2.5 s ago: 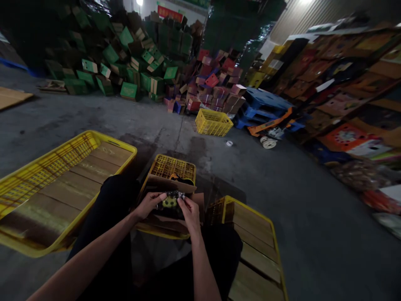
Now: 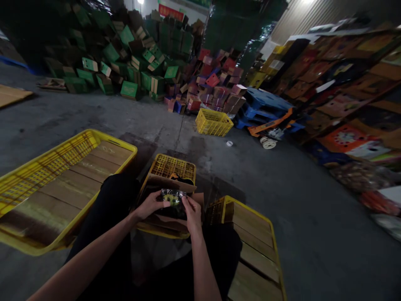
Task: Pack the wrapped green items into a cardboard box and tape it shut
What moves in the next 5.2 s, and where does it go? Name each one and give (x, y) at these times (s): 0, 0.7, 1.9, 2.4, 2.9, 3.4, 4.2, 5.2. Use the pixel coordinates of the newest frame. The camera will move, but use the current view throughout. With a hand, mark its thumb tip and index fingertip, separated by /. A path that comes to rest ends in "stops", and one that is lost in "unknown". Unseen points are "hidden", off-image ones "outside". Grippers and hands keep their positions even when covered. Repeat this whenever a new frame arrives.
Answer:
plastic-wrapped green item: hidden hidden (160, 193) (170, 190) (173, 198) (170, 199) stops
left hand: (171, 203)/(172, 195) (170, 205)/(171, 194) (154, 195)/(160, 189) (158, 195)/(163, 186) (167, 195)/(169, 193) (168, 199)/(171, 195) (166, 194)/(170, 194) (164, 194)/(166, 193)
right hand: (184, 197)/(181, 194) (177, 200)/(176, 193) (185, 197)/(183, 198) (175, 200)/(180, 188) (182, 198)/(178, 196) (179, 198)/(176, 194) (174, 202)/(172, 197) (179, 200)/(179, 198)

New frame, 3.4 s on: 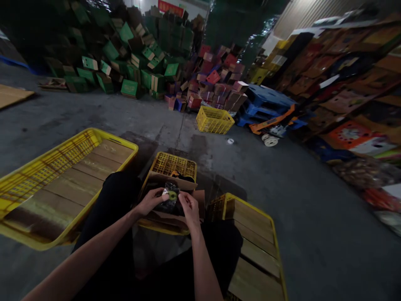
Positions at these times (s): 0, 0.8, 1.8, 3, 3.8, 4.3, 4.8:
plastic-wrapped green item: (171, 196) (171, 196) (170, 198) (170, 194) (171, 196) (160, 192) hidden
left hand: (169, 196)/(172, 192) (167, 191)/(171, 191) (165, 191)/(168, 190) (166, 192)/(164, 183) (165, 191)/(165, 192) (156, 188)/(158, 180) (161, 197)/(162, 191)
right hand: (180, 195)/(177, 191) (175, 199)/(174, 194) (180, 197)/(180, 195) (182, 196)/(182, 189) (180, 197)/(180, 193) (178, 208)/(177, 197) (182, 210)/(178, 199)

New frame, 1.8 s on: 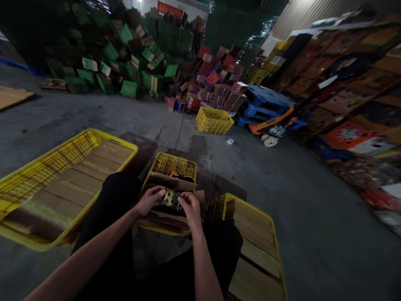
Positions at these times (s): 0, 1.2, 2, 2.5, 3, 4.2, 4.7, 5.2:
plastic-wrapped green item: (170, 198) (170, 194) (170, 196) (159, 193) hidden hidden hidden hidden
left hand: (165, 191)/(167, 190) (165, 192)/(164, 183) (165, 191)/(165, 192) (156, 188)/(157, 180) (160, 197)/(162, 191) unknown
right hand: (180, 197)/(180, 195) (182, 196)/(182, 189) (180, 197)/(180, 193) (178, 208)/(177, 197) (182, 211)/(178, 199) (187, 208)/(186, 209) unknown

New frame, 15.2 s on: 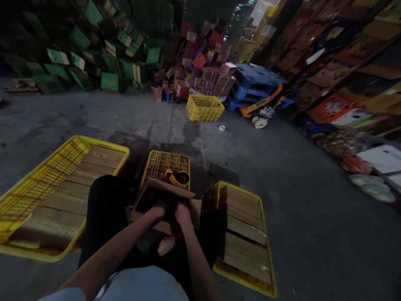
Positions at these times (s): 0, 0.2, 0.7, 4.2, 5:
right hand: (180, 210)/(177, 201) (178, 212)/(175, 205) (180, 208)/(177, 207) (181, 212)/(179, 209) (174, 213)/(171, 211)

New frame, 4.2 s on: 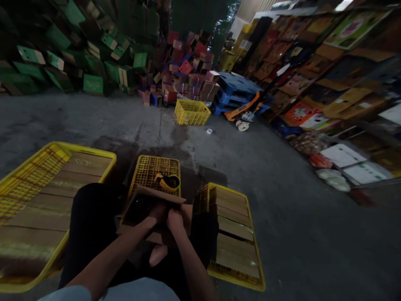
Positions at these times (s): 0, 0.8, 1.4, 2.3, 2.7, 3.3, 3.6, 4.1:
open brown cardboard box: (154, 216) (156, 213) (155, 215) (158, 203) stops
plastic-wrapped green item: hidden hidden (154, 206) (167, 203) (165, 205) hidden hidden hidden
plastic-wrapped green item: hidden hidden (139, 203) (146, 197) (143, 201) (147, 198) hidden hidden
right hand: (172, 216)/(170, 213) (165, 218)/(162, 216) (149, 220)/(145, 221) unknown

